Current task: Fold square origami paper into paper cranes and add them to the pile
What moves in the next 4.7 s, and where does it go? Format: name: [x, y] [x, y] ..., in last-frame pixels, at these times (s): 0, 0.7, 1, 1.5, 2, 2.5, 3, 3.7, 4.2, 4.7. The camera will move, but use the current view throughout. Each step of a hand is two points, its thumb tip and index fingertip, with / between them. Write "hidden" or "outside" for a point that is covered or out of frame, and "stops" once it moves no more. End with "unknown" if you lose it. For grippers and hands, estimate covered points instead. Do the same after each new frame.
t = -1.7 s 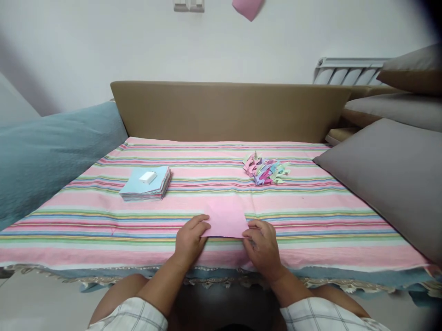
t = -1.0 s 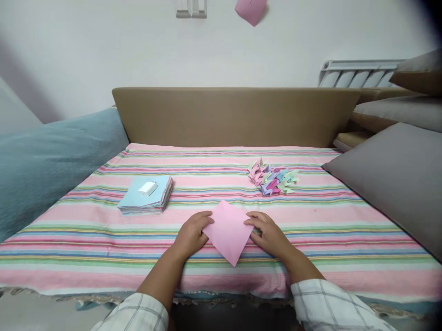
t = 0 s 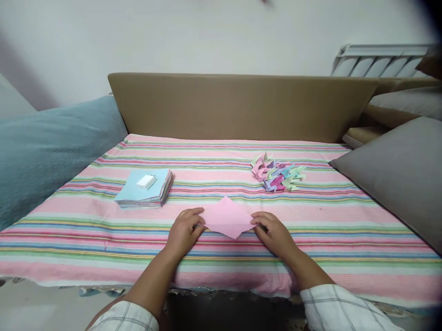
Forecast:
left hand: [203, 225]/[204, 225] [205, 221]/[200, 227] [205, 222]/[199, 228] [212, 231]/[218, 221] [233, 263]/[235, 236] stops
right hand: [256, 225]/[251, 223] [255, 221]/[255, 225] [256, 220]/[257, 226] [254, 220]/[257, 227] [254, 220]/[258, 227] [242, 240]/[237, 225] [237, 245]/[234, 223] [246, 234]/[244, 219] [262, 225]/[256, 216] [257, 230]/[248, 223]

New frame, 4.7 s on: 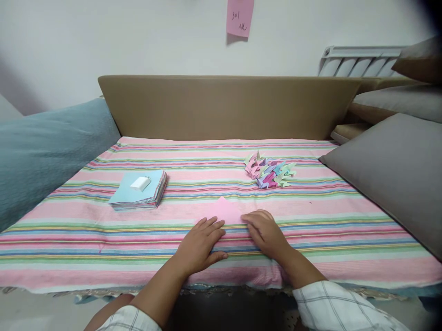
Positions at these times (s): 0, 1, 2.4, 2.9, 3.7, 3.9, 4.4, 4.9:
pink square origami paper: [224, 212] [223, 213] [223, 213] [223, 213] [223, 227] stops
left hand: [226, 258]/[227, 235] [214, 253]/[218, 234] [200, 224]/[199, 214] [198, 225]/[199, 217] [190, 229]/[198, 228] [195, 230]/[198, 231] [200, 232]/[204, 219] [197, 236]/[205, 219]
right hand: [250, 226]/[241, 219] [240, 232]/[234, 223] [244, 223]/[242, 212] [244, 223]/[243, 213] [252, 227]/[241, 227] [243, 229]/[242, 229] [243, 230]/[242, 229] [243, 230]/[240, 224]

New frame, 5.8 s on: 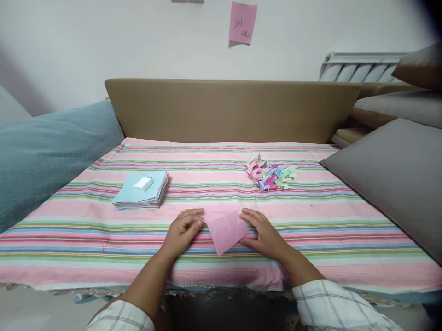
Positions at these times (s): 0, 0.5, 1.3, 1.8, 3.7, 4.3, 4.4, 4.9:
pink square origami paper: [224, 229] [226, 210] [219, 214] [220, 214] [222, 210] stops
left hand: [201, 221]/[204, 223] [205, 202]/[203, 208] [206, 204]/[206, 212] [214, 217]/[212, 208] [214, 219]/[211, 206] [209, 222]/[213, 208] [210, 222]/[214, 208] [210, 226]/[215, 219]
right hand: [241, 240]/[239, 216] [249, 211]/[247, 208] [226, 222]/[223, 215] [225, 222]/[222, 214] unknown

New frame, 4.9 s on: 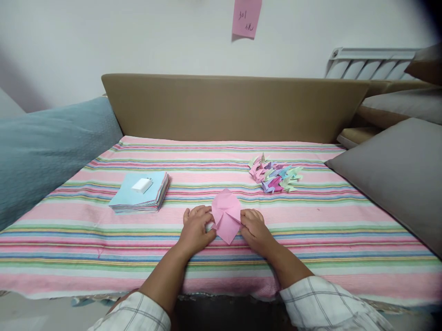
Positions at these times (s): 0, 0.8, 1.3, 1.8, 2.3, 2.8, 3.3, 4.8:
pink square origami paper: [227, 216] [227, 224] [227, 224] [227, 224] [228, 227] stops
left hand: [213, 230]/[218, 223] [211, 230]/[216, 233] [220, 225]/[217, 234] [223, 233]/[214, 229] [222, 237]/[224, 220] [221, 239]/[229, 224] [220, 242]/[230, 228] [219, 243]/[230, 228]
right hand: [243, 226]/[236, 226] [238, 225]/[231, 225] [235, 229]/[229, 221] [235, 229]/[234, 222] [237, 231]/[233, 216] [242, 230]/[232, 224] [235, 225]/[234, 226] [238, 228]/[229, 227]

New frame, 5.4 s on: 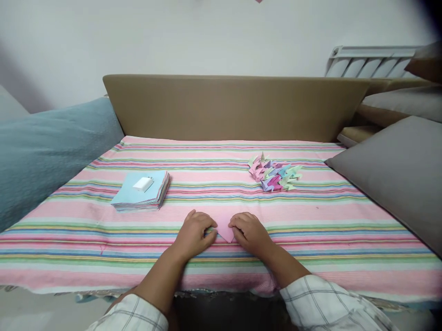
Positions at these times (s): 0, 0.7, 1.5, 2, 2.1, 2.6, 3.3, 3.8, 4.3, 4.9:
pink square origami paper: [225, 229] [228, 231] [227, 229] [228, 231] [227, 231] [228, 230] [226, 235] stops
left hand: [215, 231]/[218, 229] [218, 230]/[230, 230] [220, 230]/[218, 221] [215, 224]/[220, 223] [214, 223]/[220, 225] [215, 233]/[226, 219] [217, 222]/[223, 220] [219, 223]/[222, 221] [215, 235]/[218, 224] [220, 237]/[218, 235]
right hand: [235, 229]/[229, 228] [239, 230]/[230, 230] [239, 225]/[229, 222] [237, 222]/[231, 220] [237, 222]/[232, 220] [238, 221]/[232, 218] [235, 223]/[232, 224] [233, 232]/[229, 230] stops

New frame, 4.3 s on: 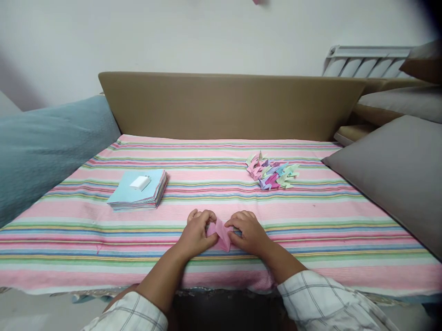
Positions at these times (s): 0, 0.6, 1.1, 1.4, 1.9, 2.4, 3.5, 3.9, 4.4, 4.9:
left hand: [212, 234]/[216, 223] [217, 235]/[215, 234] [221, 237]/[222, 227] [226, 252]/[226, 226] [229, 254]/[228, 224] [223, 242]/[224, 225] [226, 239]/[229, 228] [223, 234]/[229, 233] [224, 236]/[229, 231] [223, 237]/[222, 233]
right hand: [229, 233]/[225, 227] [228, 234]/[226, 228] [229, 238]/[226, 229] [229, 238]/[227, 230] [229, 237]/[229, 231] [227, 238]/[229, 230] [237, 232]/[233, 222] [238, 231]/[234, 226] [237, 232]/[232, 229] [233, 234]/[223, 229]

